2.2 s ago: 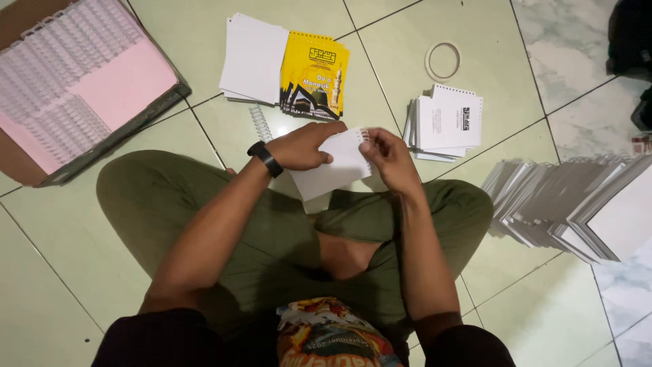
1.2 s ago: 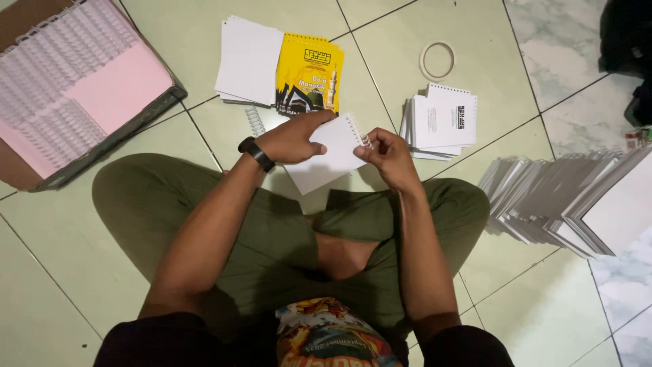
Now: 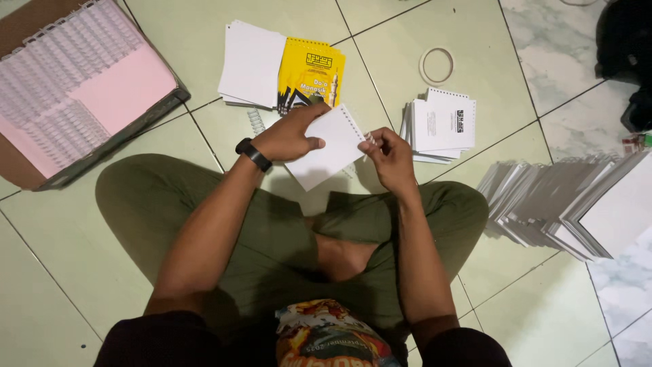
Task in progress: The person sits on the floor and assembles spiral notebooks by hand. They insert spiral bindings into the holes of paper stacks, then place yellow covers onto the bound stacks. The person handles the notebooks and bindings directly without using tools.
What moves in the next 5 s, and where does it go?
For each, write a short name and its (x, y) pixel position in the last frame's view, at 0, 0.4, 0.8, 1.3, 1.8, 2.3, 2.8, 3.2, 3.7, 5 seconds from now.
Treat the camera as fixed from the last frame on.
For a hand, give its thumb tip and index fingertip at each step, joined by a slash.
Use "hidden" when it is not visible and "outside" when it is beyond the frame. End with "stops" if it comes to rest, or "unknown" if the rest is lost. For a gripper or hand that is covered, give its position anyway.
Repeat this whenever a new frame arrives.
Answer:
white spiral notebook: (324, 149) (350, 147) (347, 150) (363, 136) (644, 177) (643, 204) (638, 209) stops
stack of punched white pages: (449, 122) (449, 122) (449, 122) (449, 122) (449, 122) (449, 122) (446, 127) (452, 127) (439, 154) (383, 125)
left hand: (325, 142)/(337, 113) (355, 154)/(367, 152) (354, 180)/(368, 174) (353, 141)/(341, 121) (353, 146)/(349, 149) (349, 142)/(345, 143) (322, 120)/(313, 112) (331, 112)/(323, 98) (374, 163)/(376, 125) (371, 127)/(369, 108)
right hand: (360, 145)/(365, 142) (408, 146)/(411, 145) (406, 171)/(410, 173) (362, 150)/(374, 139) outside outside (466, 125)/(480, 118) (467, 127)/(489, 120) (451, 159)/(473, 141) (388, 139)/(391, 127)

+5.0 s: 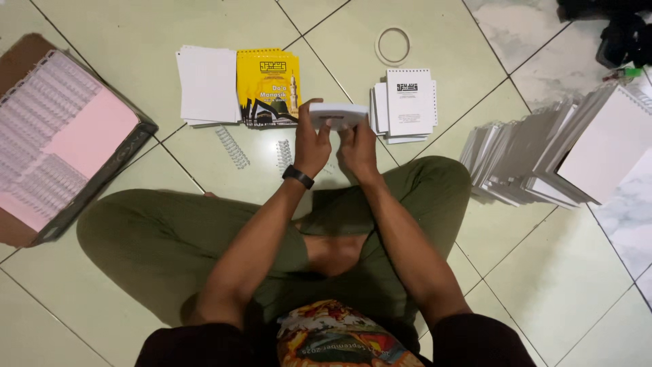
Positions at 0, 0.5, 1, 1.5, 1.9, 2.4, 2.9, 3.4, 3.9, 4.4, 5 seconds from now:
stack of punched white pages: (338, 115) (339, 117) (339, 115) (336, 143) (326, 178) (231, 101) (157, 70) (166, 84) (196, 96) (209, 102) (186, 102)
yellow printed cover: hidden hidden hidden hidden (257, 126) (245, 101) (237, 84) (238, 86) (238, 91) (142, 112) (153, 103)
left hand: (327, 120)/(320, 101) (324, 123)/(319, 109) (324, 121)/(314, 107) (326, 146)/(318, 130) (318, 183)/(308, 158) (217, 105)/(199, 82) (148, 74)/(133, 66) (157, 89)/(143, 80) (191, 98)/(174, 86) (204, 103)/(191, 90) (192, 98)/(176, 77)
right hand: (350, 128)/(350, 115) (353, 128)/(351, 120) (349, 128)/(348, 120) (343, 161)/(351, 136) (337, 190)/(340, 162) (277, 123)/(290, 82) (267, 118)/(251, 105) (257, 112)/(259, 105) (269, 103)/(258, 92) (212, 140)/(191, 128) (201, 138)/(176, 125)

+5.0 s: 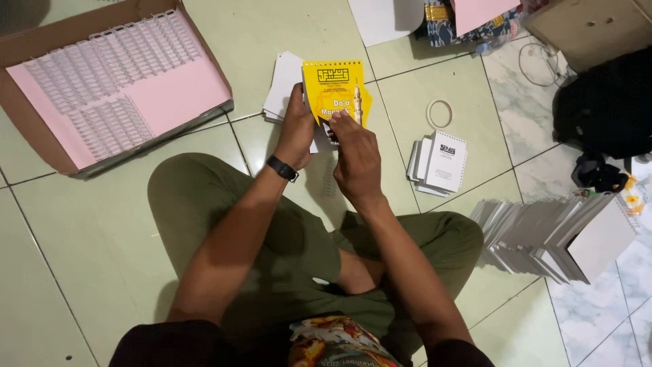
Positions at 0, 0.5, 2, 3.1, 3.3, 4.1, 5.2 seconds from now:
stack of punched white pages: (333, 106) (322, 102) (314, 106) (403, 153) (406, 154) (404, 155) (413, 199)
yellow printed cover: (333, 100) (322, 96) (298, 83) hidden hidden hidden hidden
blank white cover sheet: (284, 86) (284, 86) (323, 94) (385, 159) (387, 160) (388, 159) (388, 186)
left hand: (324, 104)/(320, 83) (322, 95)/(309, 76) (305, 92)/(302, 82) (392, 153)/(389, 131) (392, 153)/(386, 134) (395, 153)/(394, 142) (416, 202)/(400, 166)
right hand: (341, 139)/(330, 122) (312, 144)/(316, 120) (351, 133)/(336, 118) (403, 163)/(406, 159) (409, 165)/(452, 150) (406, 165)/(407, 165) (410, 216)/(418, 219)

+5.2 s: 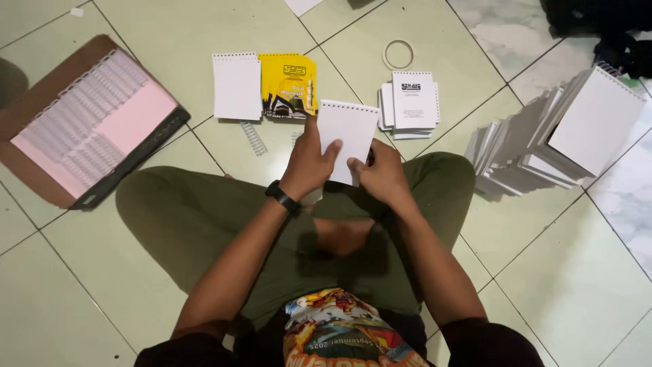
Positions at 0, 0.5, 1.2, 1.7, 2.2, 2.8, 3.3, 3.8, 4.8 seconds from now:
stack of punched white pages: (344, 141) (265, 89) (310, 128) (316, 143) (316, 156) (316, 162) (312, 162) stops
blank white cover sheet: (344, 141) (265, 89) hidden hidden hidden hidden hidden hidden hidden
white wire spiral binding: hidden (322, 147) (341, 108) (339, 113) (338, 124) (343, 146) (339, 139) (337, 133) (335, 138)
left hand: (339, 141)/(318, 111) (262, 89)/(235, 66) (308, 126)/(307, 103) (314, 137)/(315, 123) (316, 150)/(323, 128) (316, 155)/(327, 133) (314, 154)/(325, 133) (314, 154)/(326, 132) (313, 162)/(320, 137)
right hand: (351, 160)/(363, 160) (338, 144)/(340, 127) (338, 110)/(345, 96) (330, 113)/(334, 108) (328, 138)/(333, 119) (330, 132)/(331, 130) (330, 134)/(332, 131) (327, 130)/(328, 129) (327, 140)/(334, 141)

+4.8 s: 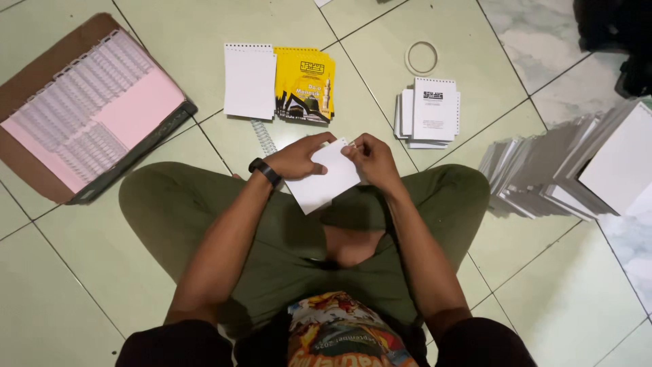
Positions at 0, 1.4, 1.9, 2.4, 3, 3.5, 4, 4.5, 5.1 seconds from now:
white wire spiral binding: (354, 151) (349, 141) (350, 138) (348, 140) (349, 146) (349, 148) (353, 150) (355, 149) (362, 158)
left hand: (329, 174)/(338, 148) (326, 163)/(335, 131) (325, 160)/(334, 132) (326, 159)/(335, 131) (325, 164)/(336, 138) (328, 168)/(338, 141) (331, 173)/(342, 148) stops

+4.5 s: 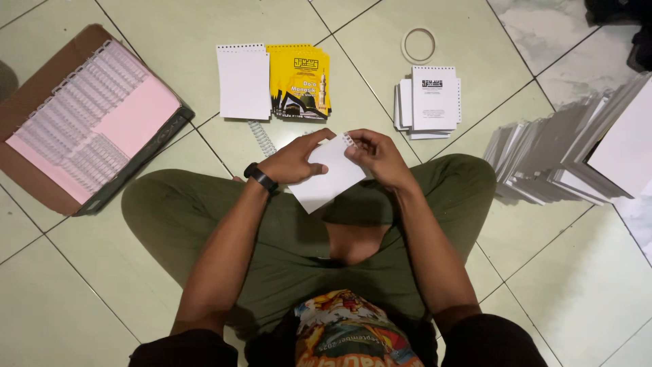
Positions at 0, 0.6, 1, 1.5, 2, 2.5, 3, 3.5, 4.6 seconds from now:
stack of punched white pages: (326, 172) (330, 174) (327, 172) (325, 167) (325, 165) (362, 171) (387, 235) (406, 253) outside
white wire spiral binding: (352, 145) (361, 153) (359, 155) (353, 144) (356, 143) (389, 178) (464, 259) (473, 292) hidden
left hand: (328, 169)/(338, 143) (328, 169)/(342, 145) (326, 167)/(338, 140) (323, 163)/(331, 132) (324, 162)/(330, 131) (337, 181)/(359, 158) (422, 284)/(429, 258) (427, 314)/(459, 301) outside/(621, 93)
right hand: (346, 150)/(344, 137) (345, 154)/(352, 147) (346, 159)/(351, 157) (350, 160)/(355, 154) (351, 150)/(352, 143) (372, 170)/(378, 170) (436, 274)/(451, 287) (470, 241)/(477, 252) outside

